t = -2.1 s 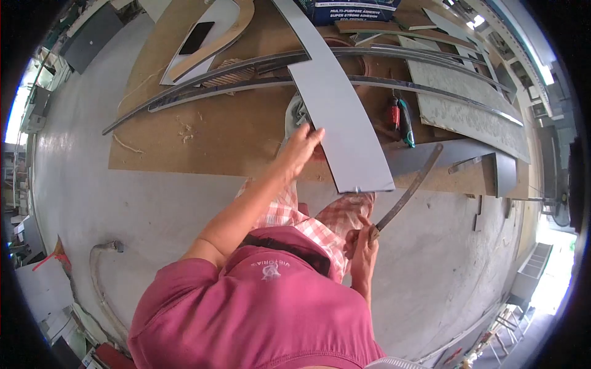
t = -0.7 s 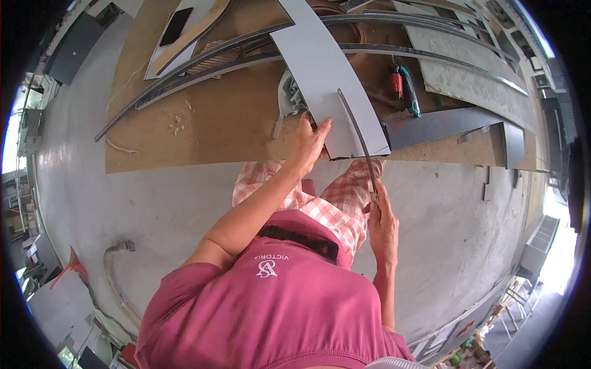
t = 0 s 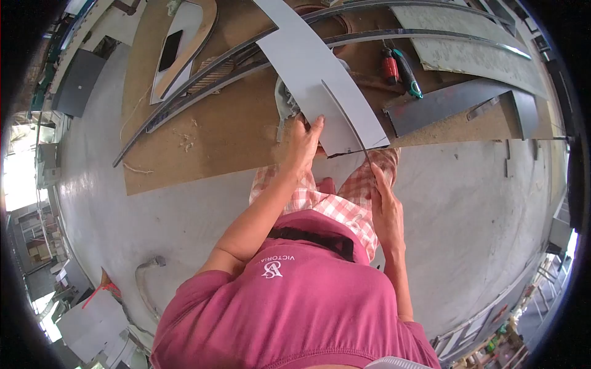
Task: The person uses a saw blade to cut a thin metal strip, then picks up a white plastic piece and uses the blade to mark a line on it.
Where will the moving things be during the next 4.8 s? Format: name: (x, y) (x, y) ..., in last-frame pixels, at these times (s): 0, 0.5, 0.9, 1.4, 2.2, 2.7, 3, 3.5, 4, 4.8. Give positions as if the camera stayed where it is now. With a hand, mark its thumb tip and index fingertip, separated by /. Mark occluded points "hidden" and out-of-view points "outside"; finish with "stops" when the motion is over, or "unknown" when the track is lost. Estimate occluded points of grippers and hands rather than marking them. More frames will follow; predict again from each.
long flat metal file blade: (352, 126) (359, 141) (360, 146) (363, 155) (369, 164) (370, 174) (369, 165) (318, 73) (300, 61) (302, 64)
right hand: (374, 190)/(375, 167) (380, 206)/(381, 183) (380, 208)/(382, 186) (380, 217)/(383, 194) (384, 230)/(388, 209) (382, 235)/(385, 217) (384, 229)/(388, 209) (353, 139)/(356, 106) (327, 105)/(329, 92) (325, 110)/(326, 86)

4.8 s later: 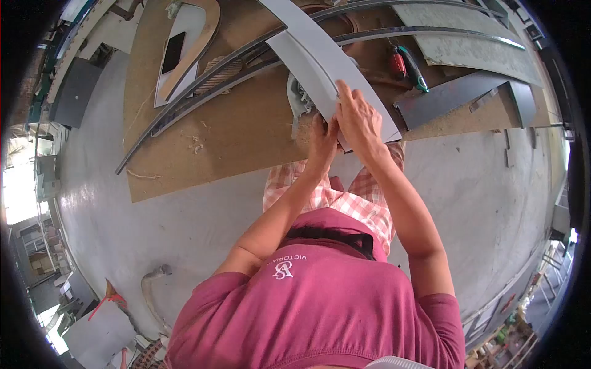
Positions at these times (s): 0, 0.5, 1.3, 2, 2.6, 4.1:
long flat metal file blade: (317, 61) (302, 52) (307, 50) (314, 58) (320, 57) (315, 52)
left hand: (335, 116)/(334, 110) (331, 119)/(312, 103) (331, 123)/(310, 104) (330, 119)/(307, 99) stops
right hand: (341, 106)/(341, 83) (333, 94)/(321, 70) (339, 99)/(328, 70) (348, 112)/(338, 82) (354, 111)/(343, 84) (347, 101)/(338, 75)

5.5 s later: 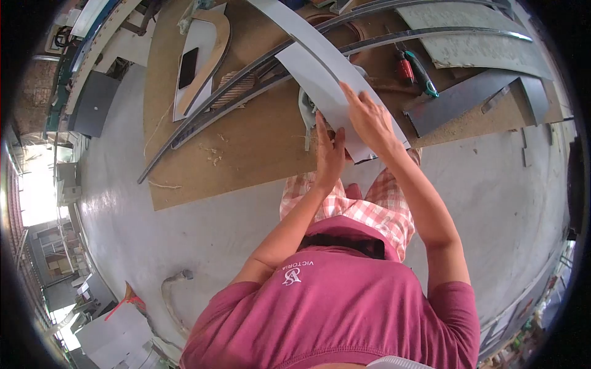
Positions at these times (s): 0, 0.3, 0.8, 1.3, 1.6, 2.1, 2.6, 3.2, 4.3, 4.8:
long flat metal file blade: (320, 61) (319, 65) (319, 64) (324, 68) (303, 43) (303, 43) (312, 56) (304, 47) (325, 60) (339, 72)
right hand: (357, 109)/(346, 84) (352, 109)/(341, 84) (355, 111)/(345, 86) (361, 119)/(350, 92) (341, 90)/(327, 66) (341, 86)/(327, 62) (347, 99)/(334, 76) (343, 90)/(329, 67) (360, 110)/(347, 85) (375, 126)/(363, 100)

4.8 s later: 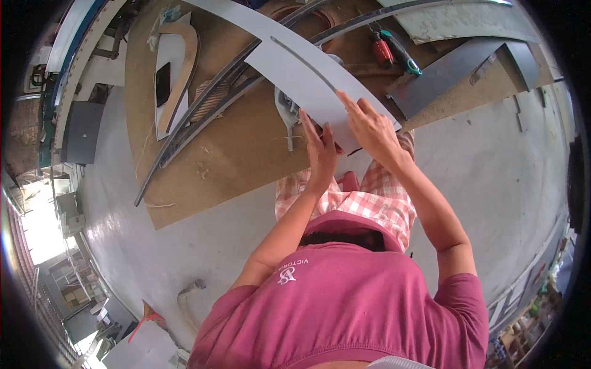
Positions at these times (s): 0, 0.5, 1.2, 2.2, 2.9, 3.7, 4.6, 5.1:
long notched white panel: (294, 63) (288, 60) (283, 58) (285, 60) (283, 61) stops
long flat metal file blade: (308, 65) (285, 54) (290, 53) (291, 57) (270, 51) (267, 45) (270, 49) (279, 58)
left hand: (327, 125)/(302, 110) (319, 116)/(292, 102) (321, 118)/(295, 105) stops
right hand: (356, 116)/(338, 91) (335, 97)/(318, 73) (333, 96)/(321, 73) (338, 102)/(326, 81) (318, 86)/(306, 67) (314, 78)/(301, 59) (317, 82)/(303, 63) (327, 90)/(315, 74)

